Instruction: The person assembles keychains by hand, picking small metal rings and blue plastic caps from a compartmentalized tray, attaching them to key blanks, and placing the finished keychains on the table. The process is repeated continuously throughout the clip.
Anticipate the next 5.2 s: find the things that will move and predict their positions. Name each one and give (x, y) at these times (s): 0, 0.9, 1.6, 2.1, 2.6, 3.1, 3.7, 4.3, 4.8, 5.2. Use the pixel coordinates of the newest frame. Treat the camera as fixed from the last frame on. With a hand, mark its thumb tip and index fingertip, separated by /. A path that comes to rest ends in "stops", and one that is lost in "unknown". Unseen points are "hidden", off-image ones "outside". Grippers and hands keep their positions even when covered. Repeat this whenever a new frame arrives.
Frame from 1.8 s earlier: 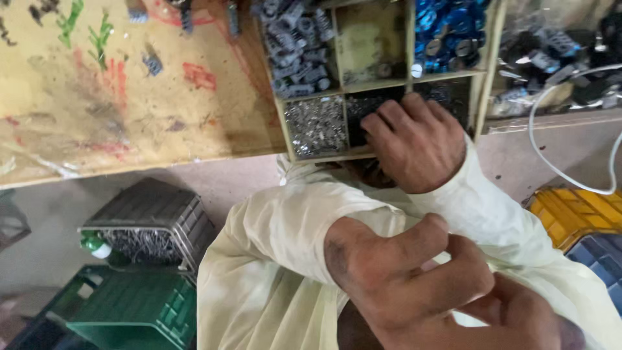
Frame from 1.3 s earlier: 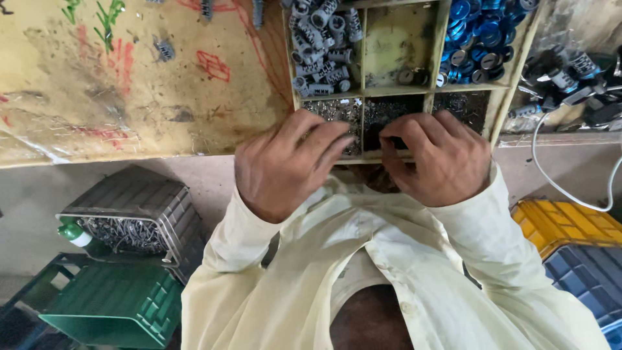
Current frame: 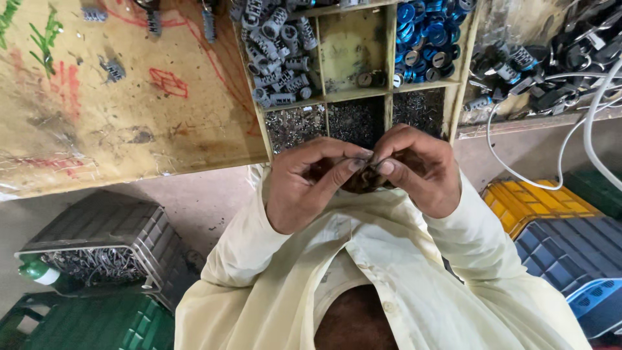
gray lock cylinder: (260, 96) (260, 96) (260, 96) (260, 96) (260, 96) (260, 96) (257, 90) (362, 161) (346, 153) (377, 177)
tiny metal shutter piece: (365, 160) (359, 156) (378, 151) (377, 153) (364, 146) (311, 165) (251, 150) (344, 165) hidden hidden
left hand: (353, 167)/(362, 154) (350, 170)/(352, 152) (366, 168)/(373, 156) (363, 159)/(370, 147) (353, 152)/(362, 143) (307, 182)/(302, 165) (247, 154)/(248, 146) (335, 173)/(328, 162) (342, 166)/(325, 152) (370, 196)/(372, 172)
right hand: (383, 166)/(381, 160) (377, 156)/(385, 144) (418, 127)/(419, 125) (391, 161)/(404, 153) (375, 157)/(388, 151) (339, 181)/(323, 172) (263, 132)/(250, 114) (365, 163)/(377, 141) (368, 157)/(356, 150) (368, 186)/(380, 181)

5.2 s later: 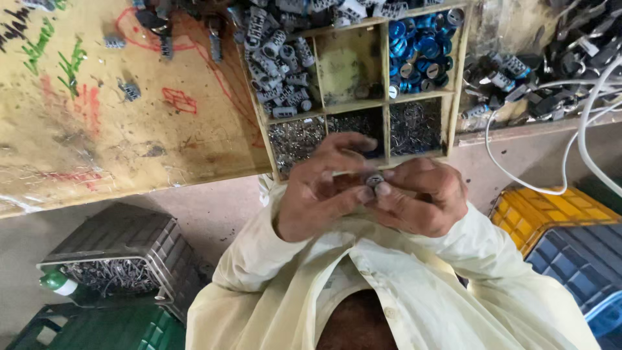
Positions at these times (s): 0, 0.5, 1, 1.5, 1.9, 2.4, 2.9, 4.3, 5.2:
gray lock cylinder: (374, 182) (356, 152) (377, 158) (367, 188) (393, 146) (441, 121) (428, 109) (420, 84) hidden
blue cap: hidden hidden (387, 148) (384, 189) (421, 146) (476, 122) (463, 111) (460, 87) hidden
bunch of keys with lock cylinders: (507, 78) (507, 78) (507, 78) (507, 78) (507, 78) (521, 100) (503, 80) hidden hidden
left hand: (367, 201)/(367, 177) (353, 173)/(357, 149) (375, 167)/(386, 139) (375, 199)/(384, 170) (412, 160)/(420, 133) (461, 130)/(472, 110) (455, 120)/(466, 95) (451, 95)/(454, 76) (302, 154)/(297, 138)
right hand: (366, 191)/(376, 186) (415, 72)/(425, 64) (402, 159)/(406, 142) (399, 193)/(378, 156) (488, 96)/(526, 70) (535, 142)/(536, 119) (493, 82)/(535, 67) (498, 106)/(519, 90) (355, 143)/(347, 129)

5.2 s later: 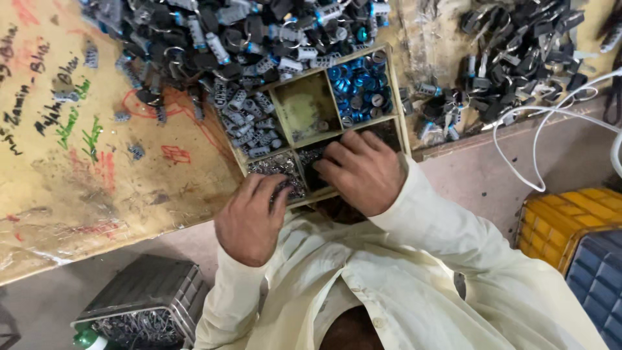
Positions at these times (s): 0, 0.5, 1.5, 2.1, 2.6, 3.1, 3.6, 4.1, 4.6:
tiny metal shutter piece: hidden hidden hidden (287, 194) (289, 187) (326, 193) (330, 195) (333, 193) (351, 194)
left hand: (289, 189)/(283, 177) (280, 200)/(274, 189) (279, 198)/(276, 187) (279, 201)/(278, 190) (287, 191)/(279, 182) (317, 202)/(322, 189) (319, 205)/(321, 193) (323, 202)/(327, 192) (344, 201)/(345, 195)
right hand: (331, 175)/(322, 164) (318, 180)/(318, 171) (319, 186)/(311, 180) (325, 184)/(319, 177) (335, 195)/(338, 184) (347, 194)/(344, 189) (344, 200)/(346, 189) (370, 164)/(373, 161) (385, 162)/(385, 156)

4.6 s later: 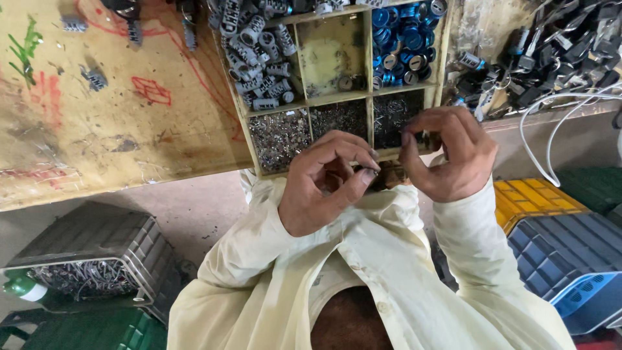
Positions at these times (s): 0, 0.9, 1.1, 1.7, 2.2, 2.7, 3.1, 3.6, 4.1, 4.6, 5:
gray lock cylinder: hidden hidden hidden (252, 54) (353, 172) (350, 172) (345, 161) (342, 173) (363, 153) (369, 154) (376, 188)
blue cap: hidden hidden hidden hidden hidden hidden hidden hidden (398, 123) (376, 151) (380, 191)
tiny metal shutter piece: (374, 171) (362, 156) (333, 184) (266, 160) (339, 171) (340, 171) hidden hidden hidden hidden hidden
left hand: (365, 178)/(367, 171) (356, 165)/(355, 156) (327, 194)/(328, 183) (262, 170)/(256, 159) (328, 181)/(325, 172) (339, 181)/(325, 173) (343, 176)/(327, 164) (334, 181)/(345, 159) (356, 174)/(362, 135) (360, 164)/(367, 140) (377, 211)/(387, 179)
right hand: (410, 137)/(415, 130) (371, 161)/(386, 157) (351, 193)/(341, 188) (271, 65)/(258, 37) (364, 180)/(377, 163) (363, 169)/(354, 156) (360, 165)/(356, 153) (360, 185)/(362, 175) (404, 126)/(404, 112) (391, 155)/(395, 142) (388, 191)/(397, 177)

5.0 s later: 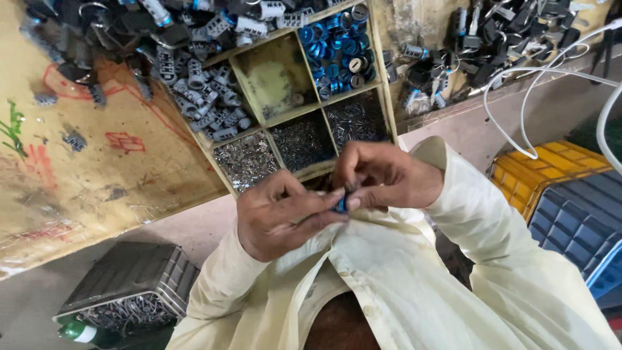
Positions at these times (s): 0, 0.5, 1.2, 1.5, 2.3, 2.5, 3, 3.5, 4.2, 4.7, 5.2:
gray lock cylinder: (333, 202) (358, 170) (385, 101) (383, 94) (380, 92) (376, 102) (370, 118) hidden hidden hidden hidden
blue cap: (341, 203) (365, 170) (399, 102) (398, 95) (393, 93) (388, 104) (382, 116) hidden hidden hidden hidden
bunch of keys with lock cylinders: (420, 74) (420, 74) (413, 61) (413, 60) (410, 72) (422, 71) (403, 92) (459, 67) (433, 59) stops
left hand: (342, 224)/(339, 193) (360, 183)/(358, 157) (387, 111)/(397, 87) (387, 104)/(397, 82) (382, 105)/(388, 78) (377, 116)/(385, 94) (376, 128)/(375, 108) (375, 142)/(377, 103) (261, 180)/(254, 168) (265, 179)/(259, 170) (266, 187)/(251, 183)
right hand: (351, 201)/(357, 185) (376, 170)/(382, 156) (414, 72)/(426, 51) (422, 68)/(437, 56) (429, 82)/(434, 71) (443, 98)/(457, 73) (405, 127)/(415, 117) (503, 75)/(520, 60) (327, 142)/(323, 128) (309, 161)/(299, 148) (316, 164)/(315, 153)

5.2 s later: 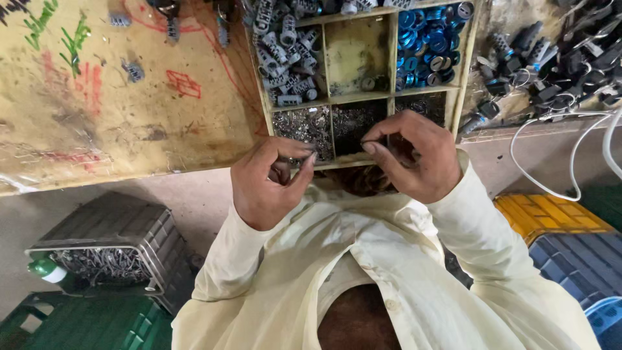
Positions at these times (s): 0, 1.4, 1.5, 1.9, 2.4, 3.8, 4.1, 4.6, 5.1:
tiny metal shutter piece: (315, 151) (365, 165) (364, 162) (366, 161) (365, 160) (390, 157) (386, 150) (380, 148) (368, 150)
left hand: (311, 160)/(300, 152) (354, 174)/(355, 163) (354, 169)/(360, 158) (355, 169)/(360, 157) (357, 166)/(361, 154) (384, 164)/(387, 155) (373, 155)/(384, 148) (369, 154)/(380, 146) (362, 155)/(370, 146)
right hand: (369, 148)/(373, 137) (379, 167)/(380, 161) (379, 170)/(380, 163) (381, 167)/(383, 162) (376, 166)/(379, 157) (421, 160)/(433, 152) (393, 156)/(407, 152) (391, 152)/(404, 148) (376, 159)/(391, 157)

